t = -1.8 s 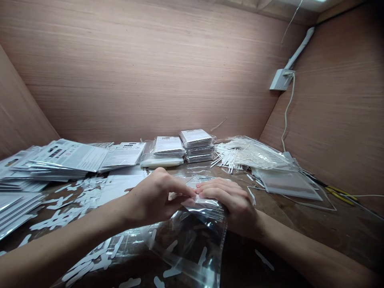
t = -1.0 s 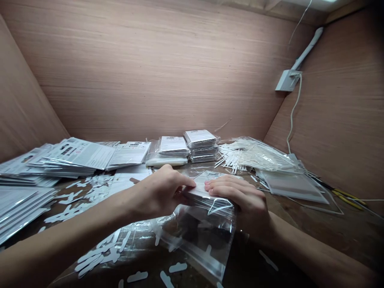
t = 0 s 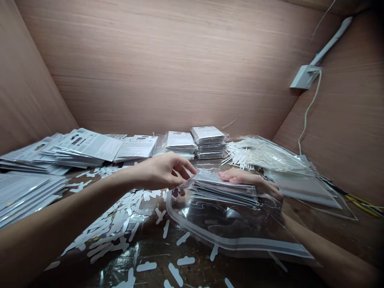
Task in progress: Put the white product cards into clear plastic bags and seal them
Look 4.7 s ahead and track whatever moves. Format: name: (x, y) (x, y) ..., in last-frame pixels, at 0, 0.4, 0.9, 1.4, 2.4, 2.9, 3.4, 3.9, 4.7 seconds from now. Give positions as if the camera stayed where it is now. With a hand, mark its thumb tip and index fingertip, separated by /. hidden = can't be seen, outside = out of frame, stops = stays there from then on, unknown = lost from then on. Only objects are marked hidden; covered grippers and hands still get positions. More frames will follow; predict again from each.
clear bag of white product cards: (219, 190) (212, 186) (209, 181) (211, 180) (211, 179) (211, 178) (209, 177) (210, 173) (209, 174)
left hand: (191, 185)/(196, 177) (191, 165)/(187, 186) (197, 205)/(190, 192) (195, 206)/(191, 189) (193, 203)/(188, 185) (195, 203)/(187, 184) (191, 201)/(187, 188) (190, 194)/(192, 185) (196, 228)/(213, 225)
right hand: (227, 198)/(232, 182) (226, 194)/(220, 190) (214, 200)/(205, 198) (190, 211)/(190, 216) (189, 208)/(191, 211) (191, 208)/(193, 213) unknown

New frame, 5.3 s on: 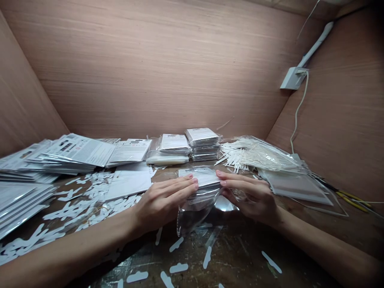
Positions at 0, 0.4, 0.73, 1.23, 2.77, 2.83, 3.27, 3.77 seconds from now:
clear bag of white product cards: (201, 182) (201, 181) (203, 181) (202, 185) (191, 189) (199, 172) (168, 139) hidden
left hand: (186, 205)/(198, 189) (189, 204)/(200, 195) (190, 192)/(200, 189) (188, 183)/(186, 186) (184, 207)/(184, 206) (179, 195)/(183, 193) (93, 134)/(92, 136) outside
right hand: (226, 192)/(219, 184) (225, 196)/(219, 190) (227, 188)/(220, 185) (220, 186)/(220, 188) unknown

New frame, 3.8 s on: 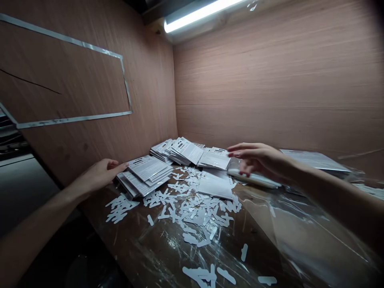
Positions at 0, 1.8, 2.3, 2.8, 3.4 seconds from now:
stack of white product cards: (146, 174) outside (383, 270) (370, 244) (347, 230)
left hand: (131, 166)/(123, 166) (294, 219)/(292, 235) unknown
right hand: (231, 156)/(226, 154) (354, 287)/(358, 243) (351, 277)/(359, 251) (335, 267)/(344, 231) outside

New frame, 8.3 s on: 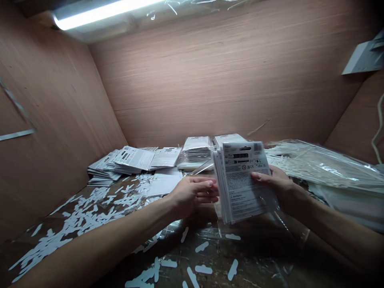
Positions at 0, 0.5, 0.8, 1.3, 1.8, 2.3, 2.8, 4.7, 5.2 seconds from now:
stack of white product cards: (243, 181) (255, 219) (252, 238) (246, 232) (242, 232) (240, 229) (237, 233) (240, 211) (226, 192)
clear plastic bag: (207, 176) (206, 156) (200, 152) (217, 158) (211, 172) (213, 177) hidden hidden (212, 182)
left hand: (216, 182)/(217, 182) (198, 163)/(198, 165) (205, 162)/(202, 162) (222, 181)/(215, 171) (227, 189)/(220, 183) (217, 171)/(224, 189) unknown
right hand: (249, 174)/(243, 171) (271, 211)/(248, 196) (263, 233)/(224, 188) (259, 229)/(234, 203) (246, 222)/(224, 192) (246, 217)/(228, 200) (238, 219)/(228, 206) (236, 217)/(227, 175) (246, 204)/(230, 202)

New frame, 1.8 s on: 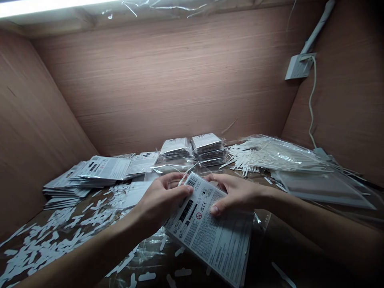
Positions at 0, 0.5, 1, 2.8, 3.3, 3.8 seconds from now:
stack of white product cards: (213, 228) (212, 226) (211, 230) (213, 208) (201, 192) (214, 191)
clear plastic bag: (183, 174) (185, 179) hidden hidden (185, 184) (184, 185)
left hand: (197, 189)/(193, 185) (188, 173)/(197, 190) unknown
right hand: (215, 218)/(198, 192) (216, 213)/(203, 199) (210, 216)/(204, 205) (208, 215)/(201, 175) (219, 200)/(205, 200) (209, 188)/(204, 181)

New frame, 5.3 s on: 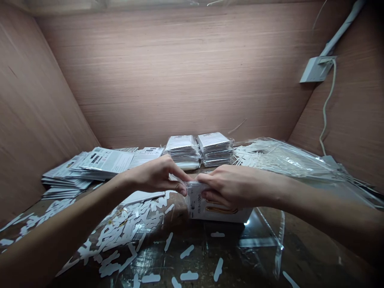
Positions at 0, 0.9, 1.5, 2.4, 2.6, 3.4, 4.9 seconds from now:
stack of white product cards: (217, 202) (215, 208) (225, 206) (174, 121) (180, 124) (204, 139) (203, 172)
clear plastic bag: (191, 192) (189, 198) (197, 201) (192, 152) (192, 144) (203, 151) (218, 157)
left hand: (187, 193)/(194, 188) (191, 202)/(192, 190) (203, 202)/(210, 184) unknown
right hand: (204, 194)/(205, 192) (205, 206)/(197, 200) (207, 199)/(196, 158) (200, 182)/(207, 160) (206, 169)/(211, 164) (218, 173)/(218, 151) (237, 160)/(220, 138)

